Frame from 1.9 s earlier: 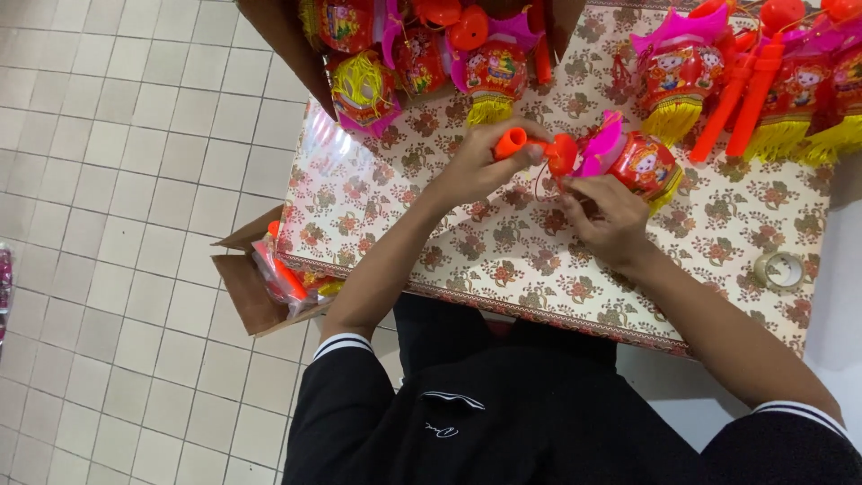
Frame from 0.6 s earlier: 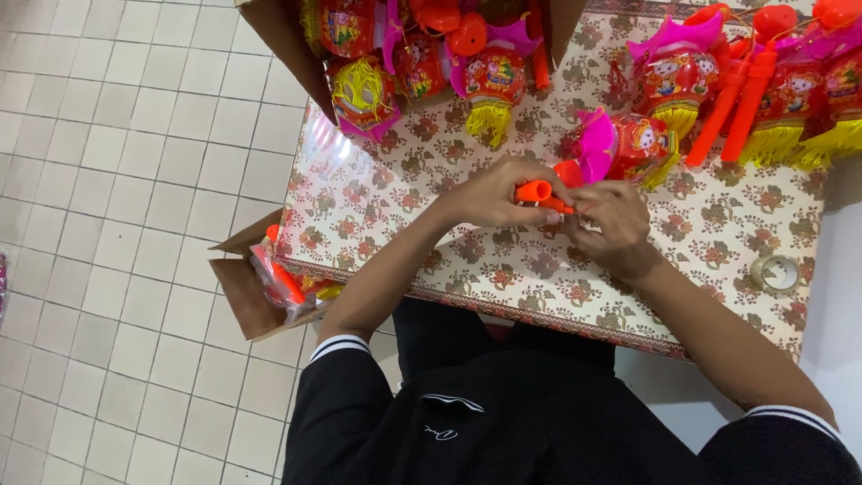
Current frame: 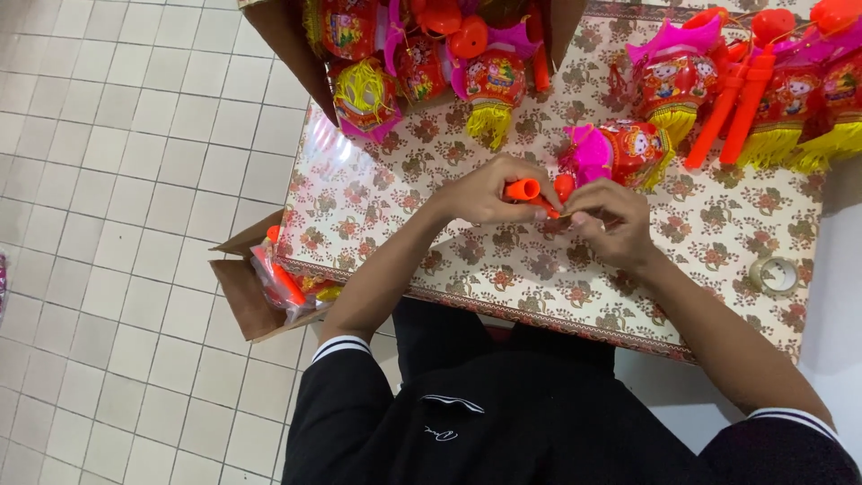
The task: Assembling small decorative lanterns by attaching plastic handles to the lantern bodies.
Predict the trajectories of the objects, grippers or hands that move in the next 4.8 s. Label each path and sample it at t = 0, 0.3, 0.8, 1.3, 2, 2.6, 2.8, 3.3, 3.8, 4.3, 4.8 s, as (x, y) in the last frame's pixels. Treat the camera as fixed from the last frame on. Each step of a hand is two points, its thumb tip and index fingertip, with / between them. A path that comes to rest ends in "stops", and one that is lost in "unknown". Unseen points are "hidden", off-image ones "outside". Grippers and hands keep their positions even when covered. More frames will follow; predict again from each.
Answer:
orange plastic tube handle: (523, 191) (520, 171) (529, 176) (528, 184) (531, 186) (526, 180) (526, 191) (539, 195) (543, 198) (538, 191) (541, 188)
left hand: (550, 215)/(560, 212) (552, 191)/(565, 185) (559, 190)/(570, 186) (558, 214)/(570, 200) (562, 189)/(572, 174) (562, 190)/(570, 184) (565, 212)/(573, 199) (557, 207)/(566, 195) (564, 201)/(573, 191) (564, 198)/(568, 192) (567, 203)/(574, 199)
right hand: (571, 210)/(565, 212) (576, 207)/(573, 196) (574, 216)/(575, 216) (564, 210)/(575, 215) (585, 190)/(591, 183) (578, 207)/(570, 211) (570, 210)/(575, 210) (575, 200)/(575, 195) (577, 201)/(581, 198) (566, 215)/(569, 211) (578, 201)/(580, 201)

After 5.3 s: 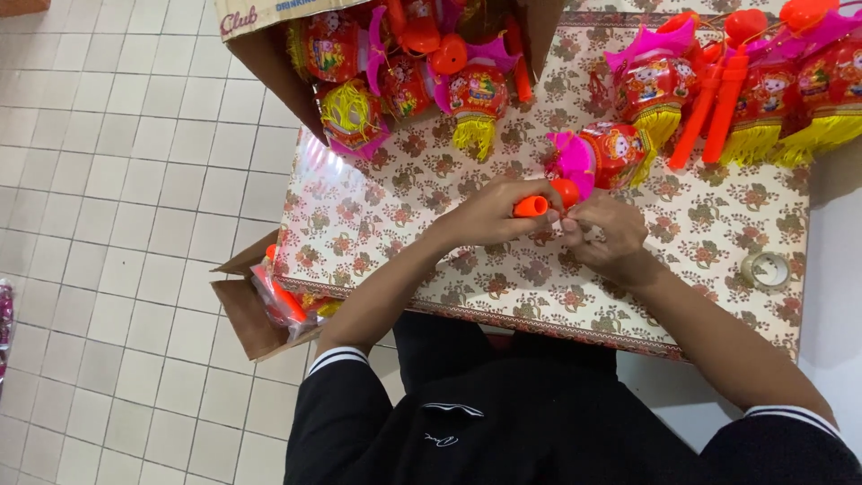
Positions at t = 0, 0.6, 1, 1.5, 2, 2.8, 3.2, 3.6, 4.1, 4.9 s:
orange plastic tube handle: (531, 207) (532, 206) (528, 204) (525, 201) (524, 196) (527, 197) (521, 189) (528, 200) (531, 197) (536, 176)
left hand: (555, 219)/(554, 216) (554, 217)/(556, 213) (550, 219)/(551, 209) (552, 218)/(547, 209) (552, 208)/(553, 197) (546, 205)/(550, 199) (539, 190)/(548, 176) (534, 193)/(536, 186) (548, 208)/(559, 178) (545, 186)/(554, 160)
right hand: (560, 219)/(566, 217) (565, 211)/(566, 211) (559, 211)/(562, 212) (562, 213)/(562, 211) (565, 206)/(565, 206) (567, 193)/(572, 195) (568, 186)/(572, 182) (571, 189)/(577, 186) (555, 209)/(562, 188) (576, 191)/(592, 185)

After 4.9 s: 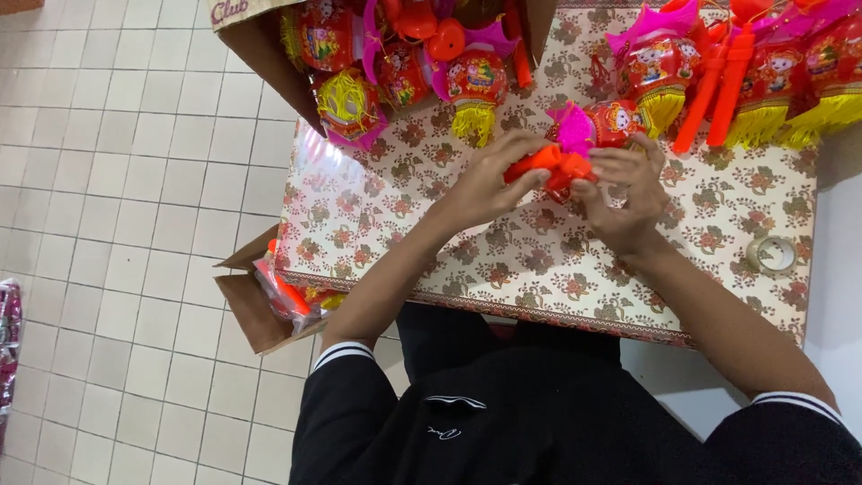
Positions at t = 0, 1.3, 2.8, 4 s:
orange plastic tube handle: (535, 163) (536, 187) (552, 173) (541, 176)
left hand: (544, 173)/(553, 146) (535, 199)/(554, 180) (544, 185)/(544, 163) (538, 194)/(526, 166)
right hand: (576, 177)/(593, 171) (563, 188)/(559, 185) (573, 183)/(581, 168) (566, 188)/(574, 171)

